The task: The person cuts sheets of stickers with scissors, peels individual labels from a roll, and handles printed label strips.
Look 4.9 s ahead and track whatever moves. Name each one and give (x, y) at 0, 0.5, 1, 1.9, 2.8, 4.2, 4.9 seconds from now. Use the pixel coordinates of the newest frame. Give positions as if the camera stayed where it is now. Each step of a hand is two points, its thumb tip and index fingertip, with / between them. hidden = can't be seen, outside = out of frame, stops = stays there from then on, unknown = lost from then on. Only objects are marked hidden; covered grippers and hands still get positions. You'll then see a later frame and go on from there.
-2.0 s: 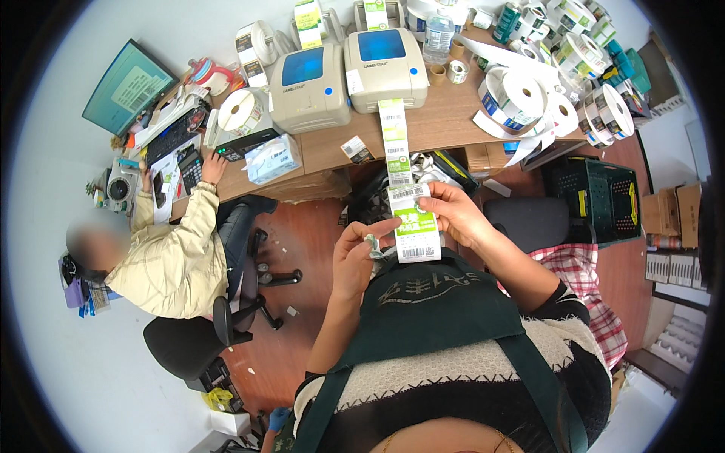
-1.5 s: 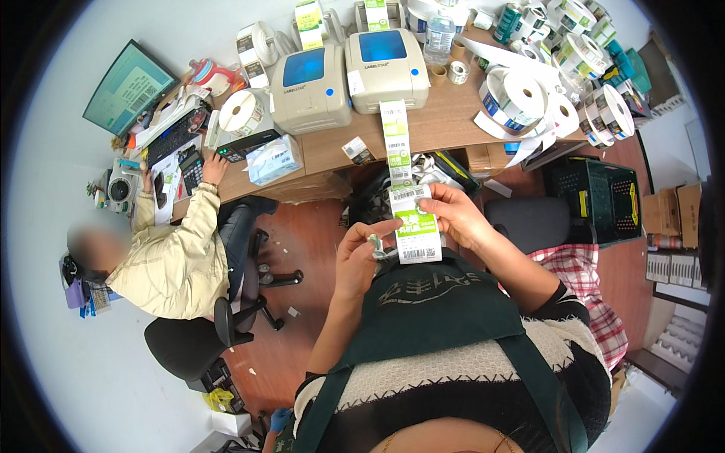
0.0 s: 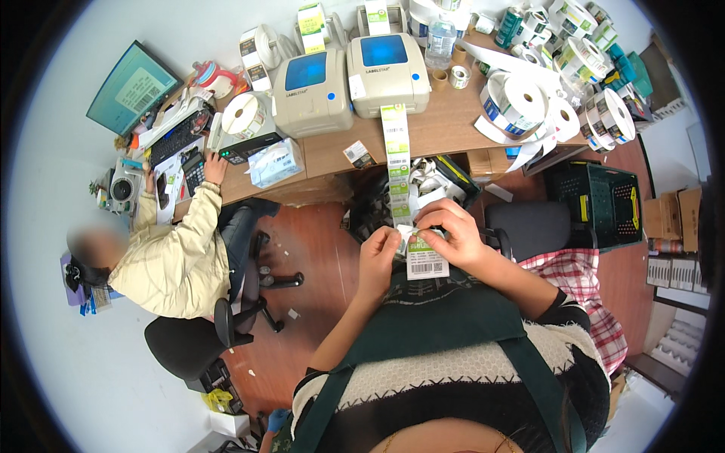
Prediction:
left hand: (397, 234)/(403, 242) (409, 238)/(408, 228) (407, 240)/(406, 236) (407, 241)/(405, 233) (409, 242)/(407, 226) (413, 250)/(409, 254) (429, 259)/(424, 256)
right hand: (419, 238)/(421, 224) (420, 235)/(416, 197) (419, 236)/(411, 211) (422, 234)/(409, 199) (424, 233)/(409, 208) (438, 221)/(444, 184) (430, 228)/(431, 200)

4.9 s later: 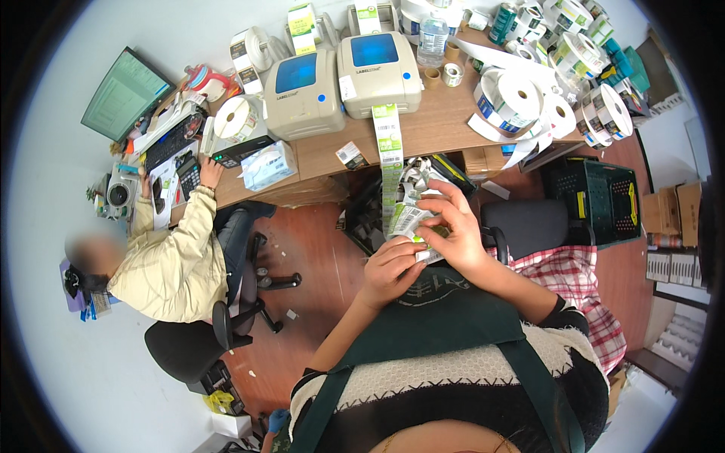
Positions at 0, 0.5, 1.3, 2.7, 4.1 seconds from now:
green and white printed label strip: (393, 204) (395, 202) (389, 203) (487, 163) outside
backing strip of small round stickers: hidden (400, 263) (392, 241) (469, 189) outside
small round sticker: hidden (442, 164) (436, 143) (549, 163) outside
small round sticker: hidden hidden hidden (534, 175) outside
left hand: (421, 262)/(416, 259) (374, 237)/(386, 242) (393, 241)/(393, 244) (480, 169)/(474, 164) outside
right hand: (422, 231)/(422, 202) (432, 246)/(426, 212) (442, 157)/(443, 146) (539, 187)/(551, 170) outside

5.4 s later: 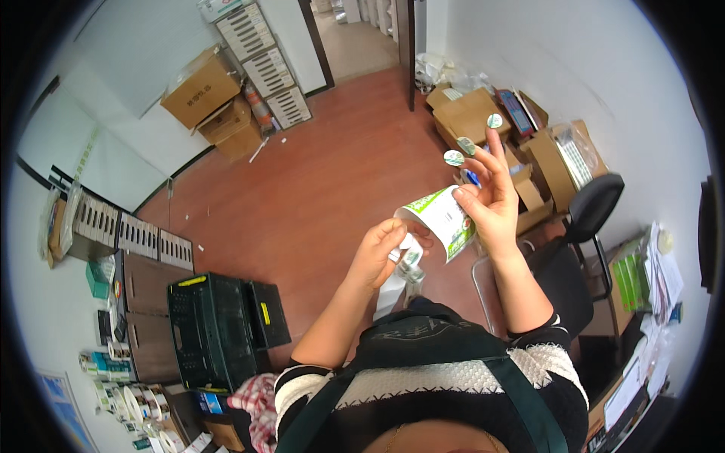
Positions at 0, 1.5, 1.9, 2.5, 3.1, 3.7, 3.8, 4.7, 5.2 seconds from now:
green and white printed label strip: (437, 217) outside outside outside outside outside outside outside outside
backing strip of small round stickers: (403, 267) (348, 9) (344, 0) outside outside outside outside outside outside
small round sticker: (494, 121) outside outside hidden hidden hidden hidden hidden hidden
left hand: (400, 228)/(410, 237) (348, 1)/(350, 6) outside outside outside outside outside outside outside
right hand: (461, 193)/(473, 148) outside outside outside outside outside outside outside outside

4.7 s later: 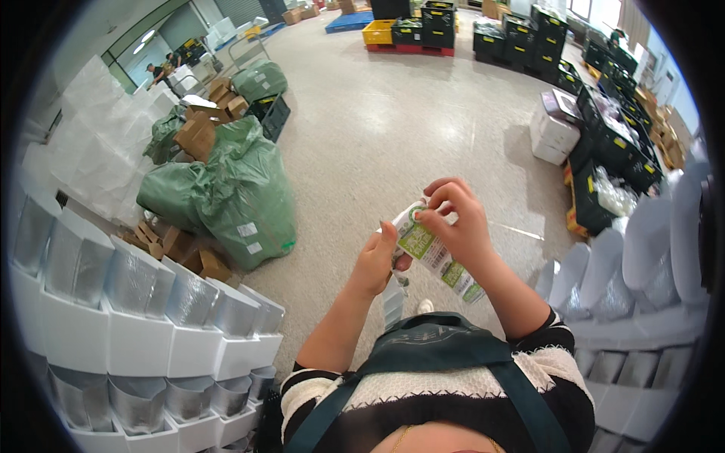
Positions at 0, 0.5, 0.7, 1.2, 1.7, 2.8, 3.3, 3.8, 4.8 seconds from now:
green and white printed label strip: (428, 247) (342, 89) (331, 56) (327, 28) (315, 24) (301, 15) (294, 12) (286, 8) (274, 6)
backing strip of small round stickers: (394, 294) (335, 123) (324, 83) (317, 44) (316, 31) (304, 18) (298, 12) (288, 11) (275, 8)
left hand: (382, 216)/(414, 241) (315, 82)/(332, 77) (311, 56)/(322, 51) (303, 32)/(309, 31) (299, 25)/(307, 24) (294, 16)/(299, 15) (287, 13)/(291, 12) (281, 8)/(284, 9) (272, 6)/(275, 7)
right hand: (420, 216)/(431, 203) (356, 95)/(351, 79) (343, 62)/(340, 50) (318, 44)/(317, 39) (313, 28)/(312, 26) (304, 14)/(302, 13) (297, 11)/(297, 9) (289, 4)/(289, 4) (276, 5)/(276, 6)

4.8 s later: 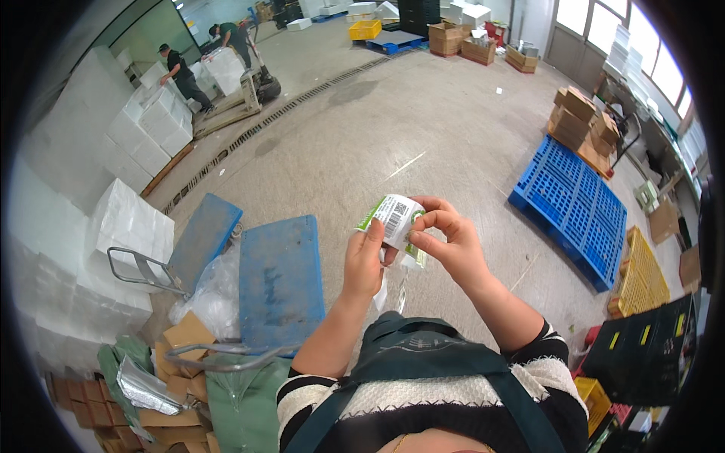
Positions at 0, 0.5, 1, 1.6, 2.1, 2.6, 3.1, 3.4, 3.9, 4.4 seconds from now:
green and white printed label strip: (394, 220) (385, 86) (371, 43) (344, 25) (336, 22) (328, 17) (317, 14) (317, 13) (317, 7) (311, 8)
backing strip of small round stickers: (392, 289) (384, 124) (365, 65) (350, 34) (338, 29) (327, 22) (317, 17) (315, 15) (316, 11) (308, 10)
left hand: (374, 220)/(401, 224) (372, 88)/(386, 95) (350, 40)/(361, 44) (336, 26)/(342, 29) (331, 22)/(337, 24) (321, 19)/(327, 19) (313, 15)/(316, 17) (312, 14)/(314, 16) (312, 8)/(315, 10) (307, 7)/(310, 7)
right hand: (414, 239)/(415, 235) (391, 90)/(397, 76) (375, 62)/(373, 52) (352, 29)/(354, 26) (337, 24)/(337, 21) (328, 18)/(327, 16) (317, 15)/(316, 13) (318, 14)/(317, 12) (317, 7)/(318, 2) (313, 5)/(314, 2)

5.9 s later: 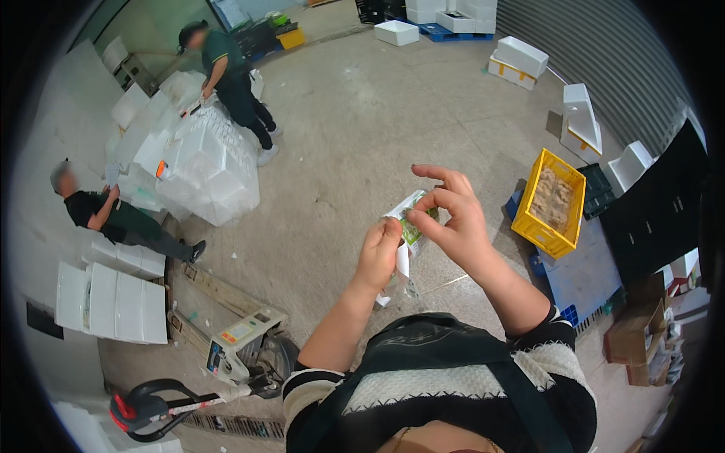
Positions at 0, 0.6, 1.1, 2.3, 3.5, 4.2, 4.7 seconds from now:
green and white printed label strip: (413, 217) (409, 147) (390, 97) (382, 58) (370, 58) stops
backing strip of small round stickers: (402, 265) (399, 180) (371, 125) (386, 78) (373, 76) (364, 85) (372, 88)
left hand: (391, 218)/(409, 238) (398, 143)/(404, 144) (371, 88)/(390, 93) (379, 59)/(381, 69) (361, 59)/(367, 64) (360, 65)/(367, 66) (366, 59)/(376, 64)
right hand: (418, 217)/(426, 215) (409, 137)/(419, 127) (380, 122)/(370, 102) (392, 64)/(391, 59) (373, 62)/(367, 60) (375, 62)/(371, 42) (379, 50)/(381, 40)

